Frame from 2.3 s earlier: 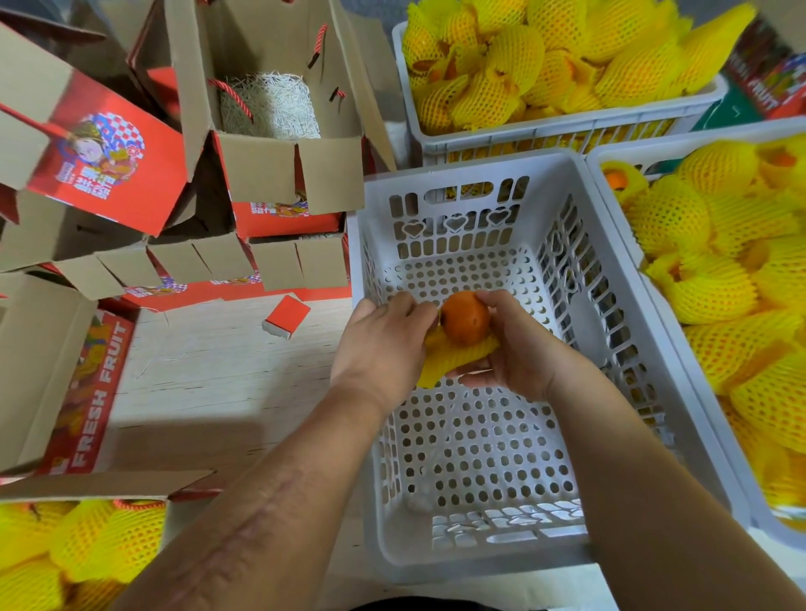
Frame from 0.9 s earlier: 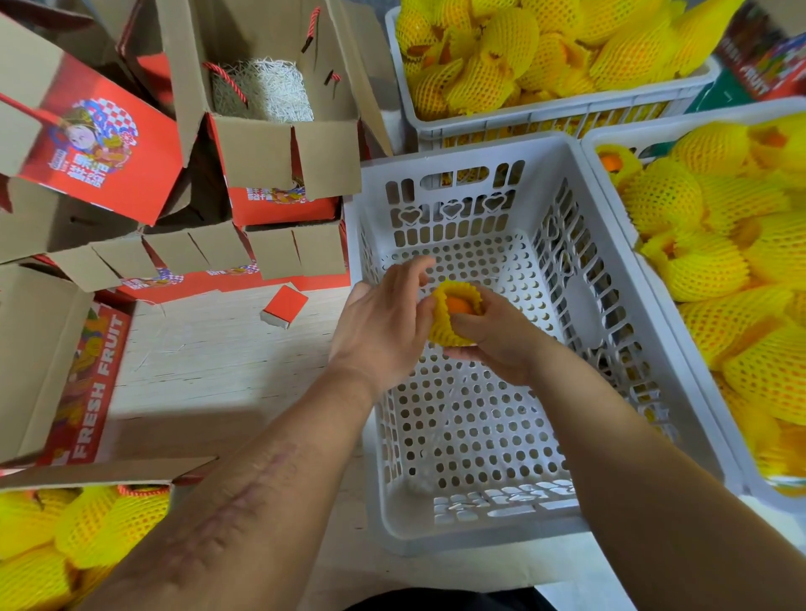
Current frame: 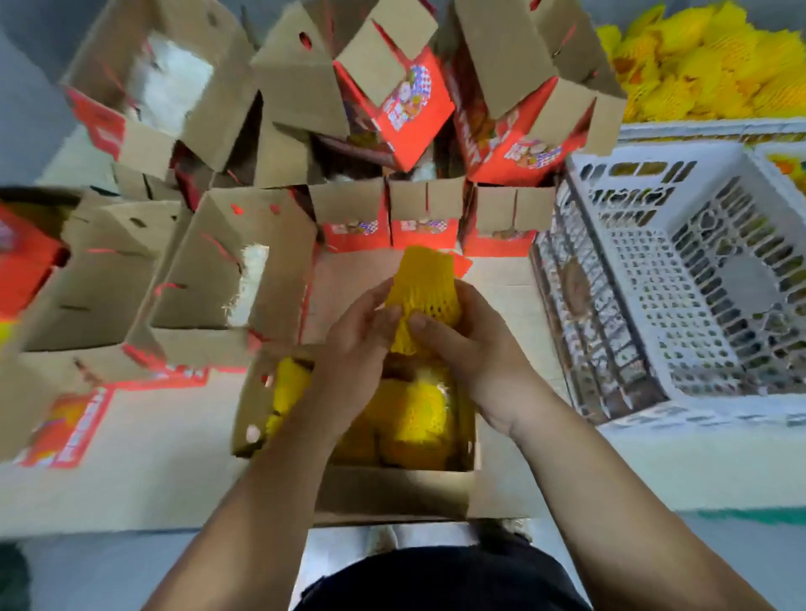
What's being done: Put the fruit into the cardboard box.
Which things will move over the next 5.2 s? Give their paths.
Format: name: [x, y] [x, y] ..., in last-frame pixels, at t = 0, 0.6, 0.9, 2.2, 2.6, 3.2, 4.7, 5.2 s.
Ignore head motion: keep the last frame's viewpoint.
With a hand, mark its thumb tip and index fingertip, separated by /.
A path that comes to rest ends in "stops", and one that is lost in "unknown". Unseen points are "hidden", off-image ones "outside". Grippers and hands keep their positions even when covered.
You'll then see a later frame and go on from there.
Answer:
orange fruit in yellow foam net: [423, 297] [359, 419] [370, 430] hidden hidden hidden [317, 437] [317, 437]
orange fruit in yellow foam net: hidden hidden hidden outside outside outside [306, 399] [306, 412]
orange fruit in yellow foam net: hidden hidden hidden outside outside outside [376, 358] [356, 361]
left hand: [400, 301]/[405, 271] [319, 436]/[326, 414] [322, 405]/[313, 402] outside outside outside [317, 404]/[359, 352] [317, 423]/[359, 369]
right hand: [412, 315]/[419, 287] [369, 431]/[356, 423] [371, 416]/[362, 396] outside outside outside [395, 306]/[366, 334] [385, 318]/[359, 327]

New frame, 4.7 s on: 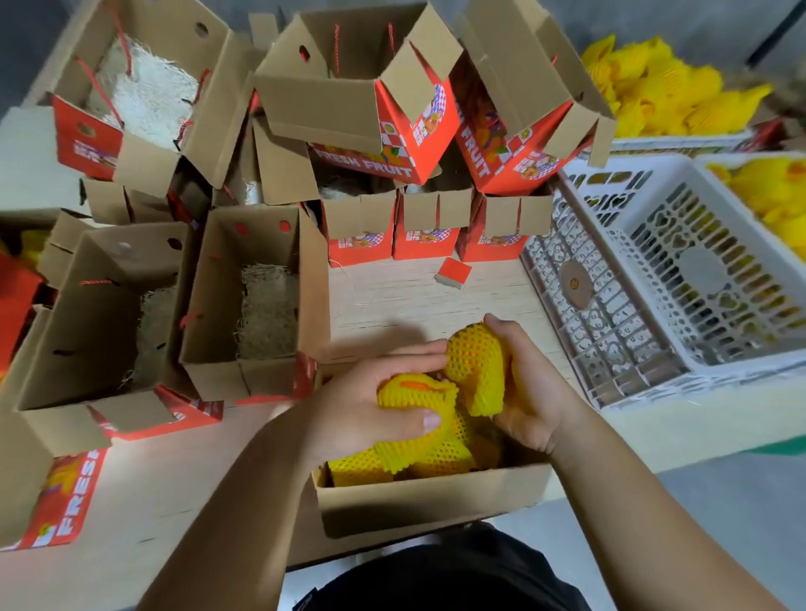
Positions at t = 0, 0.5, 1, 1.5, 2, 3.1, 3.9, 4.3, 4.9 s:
orange fruit in yellow foam net: [416, 416] [412, 429] [369, 428] [357, 415] [372, 427] [354, 360] [361, 373] [385, 390] [385, 392]
orange fruit in yellow foam net: [477, 367] [464, 372] [473, 405] [465, 409] [459, 380] [452, 415] [446, 413] [442, 403] [489, 432]
left hand: [438, 418]/[453, 363] [435, 437]/[450, 380] [374, 415]/[392, 372] [364, 408]/[373, 369] [383, 404]/[419, 387] [359, 332]/[361, 325] [374, 342]/[369, 331] [408, 397]/[387, 361] [344, 323]/[363, 335]
right hand: [480, 315]/[443, 345] [472, 328]/[446, 339] [477, 355]/[431, 391] [472, 360]/[415, 392] [469, 327]/[419, 367] [453, 451]/[441, 404] [450, 430]/[441, 387] [437, 412]/[456, 381] [367, 409]/[385, 365]

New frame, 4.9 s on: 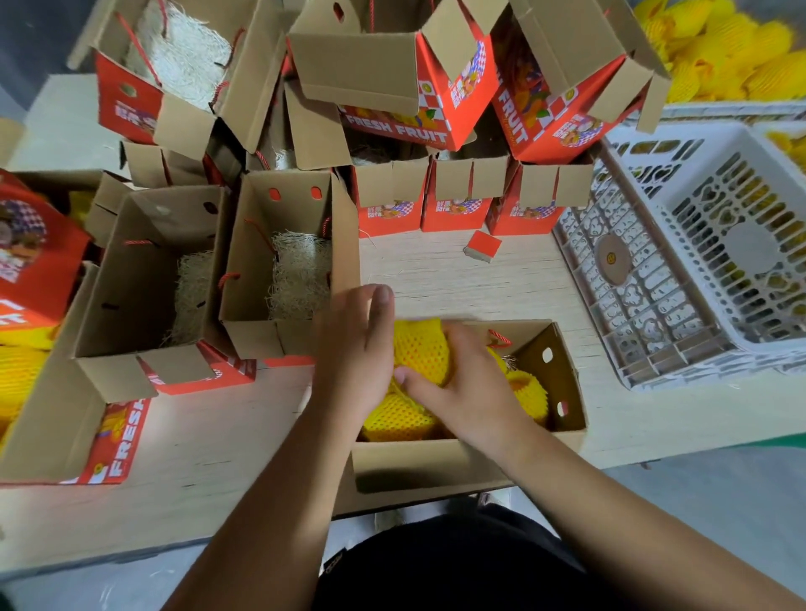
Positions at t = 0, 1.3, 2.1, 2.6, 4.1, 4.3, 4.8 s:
orange fruit in yellow foam net: [419, 353] hidden hidden hidden [413, 373] stops
orange fruit in yellow foam net: hidden outside outside outside [340, 339] [357, 346] [466, 341]
orange fruit in yellow foam net: hidden hidden outside outside [480, 359] [460, 385] [215, 376]
left hand: [382, 281]/[397, 297] outside outside outside [358, 309]/[347, 308] [363, 319]/[356, 314] [459, 318]/[461, 304]
right hand: [402, 368]/[419, 327] outside outside outside [471, 340]/[487, 327] [455, 385]/[455, 350] [451, 363]/[469, 305]

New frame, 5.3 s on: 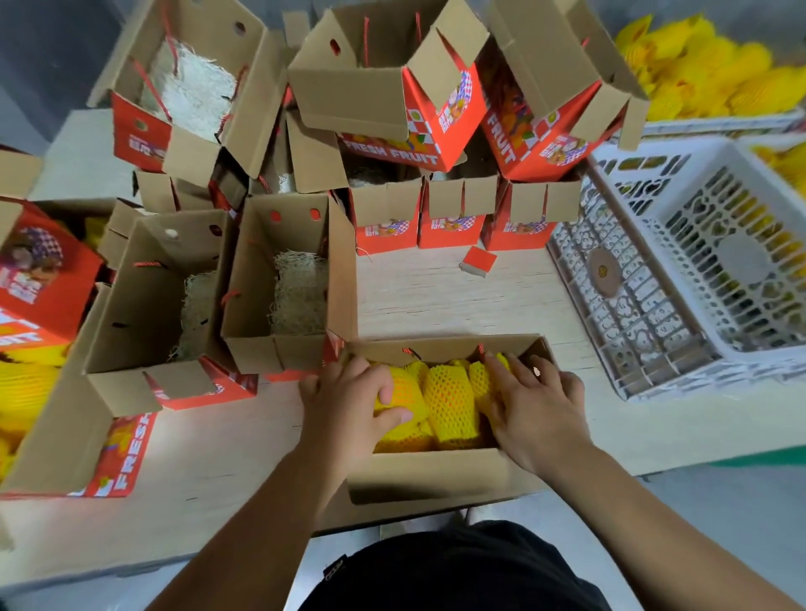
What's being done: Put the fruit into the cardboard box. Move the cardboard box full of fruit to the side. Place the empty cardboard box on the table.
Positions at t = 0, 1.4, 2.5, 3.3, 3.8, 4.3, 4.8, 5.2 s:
red cardboard fruit box: [447, 422] [258, 408] outside [31, 262] stops
red cardboard fruit box: [388, 88] [388, 88] [388, 88] [388, 88] [388, 88] [396, 83] [440, 175] [469, 361]
left hand: [412, 409]/[382, 400] outside outside outside [275, 214]/[298, 200] [336, 128]/[344, 122] [318, 96]/[301, 99] [382, 372]/[372, 350]
right hand: [487, 388]/[490, 345] [359, 324]/[286, 257] outside outside [277, 224]/[259, 167] [431, 110]/[419, 79] [531, 172]/[530, 174] [547, 406]/[538, 389]

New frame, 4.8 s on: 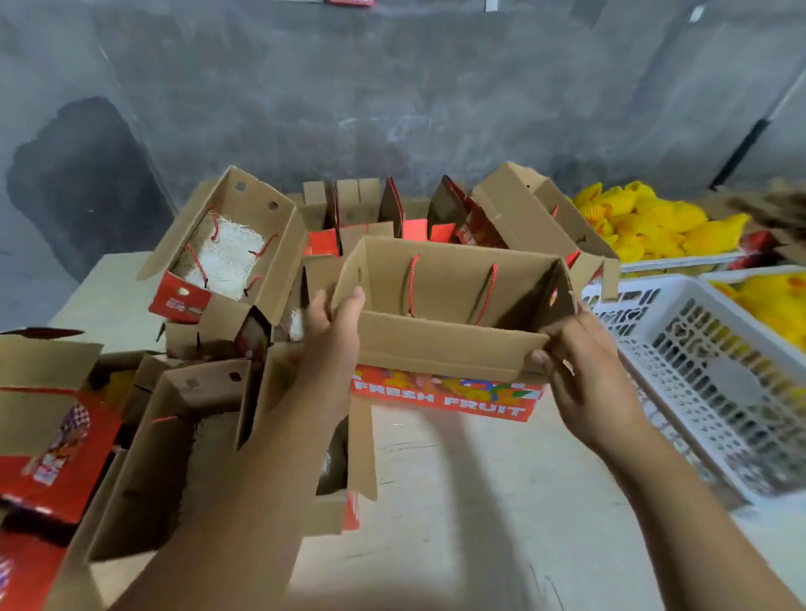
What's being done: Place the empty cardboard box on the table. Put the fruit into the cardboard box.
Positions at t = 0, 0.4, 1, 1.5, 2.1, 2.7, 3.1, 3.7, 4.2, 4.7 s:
red cardboard fruit box: [451, 328] [491, 506] [473, 483] stops
orange fruit in yellow foam net: hidden hidden hidden outside outside [693, 369] [660, 374] [563, 394] [412, 464] [420, 487]
orange fruit in yellow foam net: hidden hidden hidden hidden [799, 298] [799, 298] [802, 310] [767, 330] [468, 458] [459, 488]
left hand: [356, 292]/[337, 286] [408, 536]/[394, 507] [622, 437]/[630, 434] [742, 416]/[740, 407] outside/[772, 362] [721, 352]/[693, 363] [677, 355]/[674, 366] [591, 380]/[556, 371] [423, 468]/[406, 443] [442, 499]/[412, 467]
right hand: [542, 348]/[542, 349] [587, 571]/[575, 550] [650, 465]/[638, 435] outside outside [746, 310]/[772, 297] [777, 328]/outside [735, 346]/[778, 309] [468, 456]/[457, 438] [471, 503]/[484, 458]

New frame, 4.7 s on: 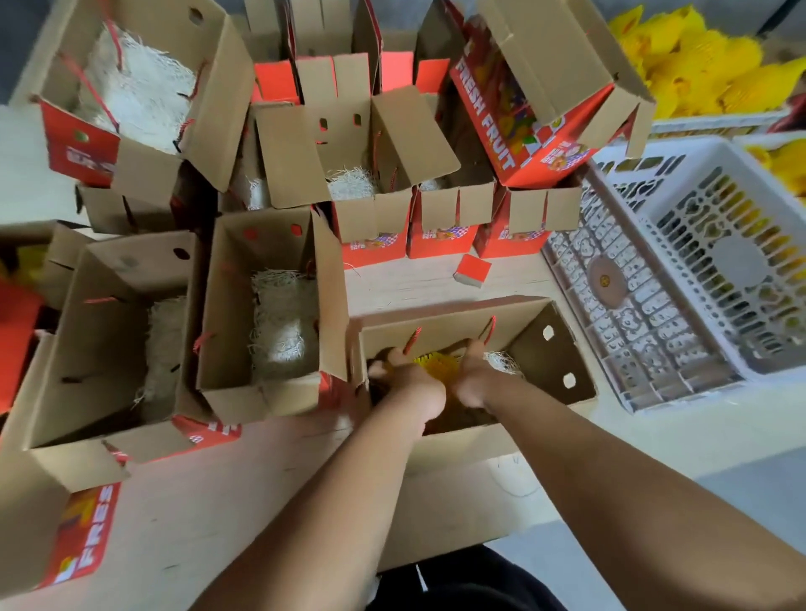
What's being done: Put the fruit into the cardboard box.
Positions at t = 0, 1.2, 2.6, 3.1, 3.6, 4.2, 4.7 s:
orange fruit in yellow foam net: [401, 369] hidden [388, 383] [388, 383] [388, 383] [388, 383] hidden
orange fruit in yellow foam net: hidden hidden outside [586, 307] [484, 353] hidden hidden
left hand: [423, 380]/[392, 350] outside outside [590, 286]/[563, 292] [446, 379]/[441, 369] [524, 359]/[537, 339] outside
right hand: [453, 384]/[469, 341] outside outside [601, 307]/[579, 265] [488, 365]/[508, 279] [537, 339]/[525, 298] outside

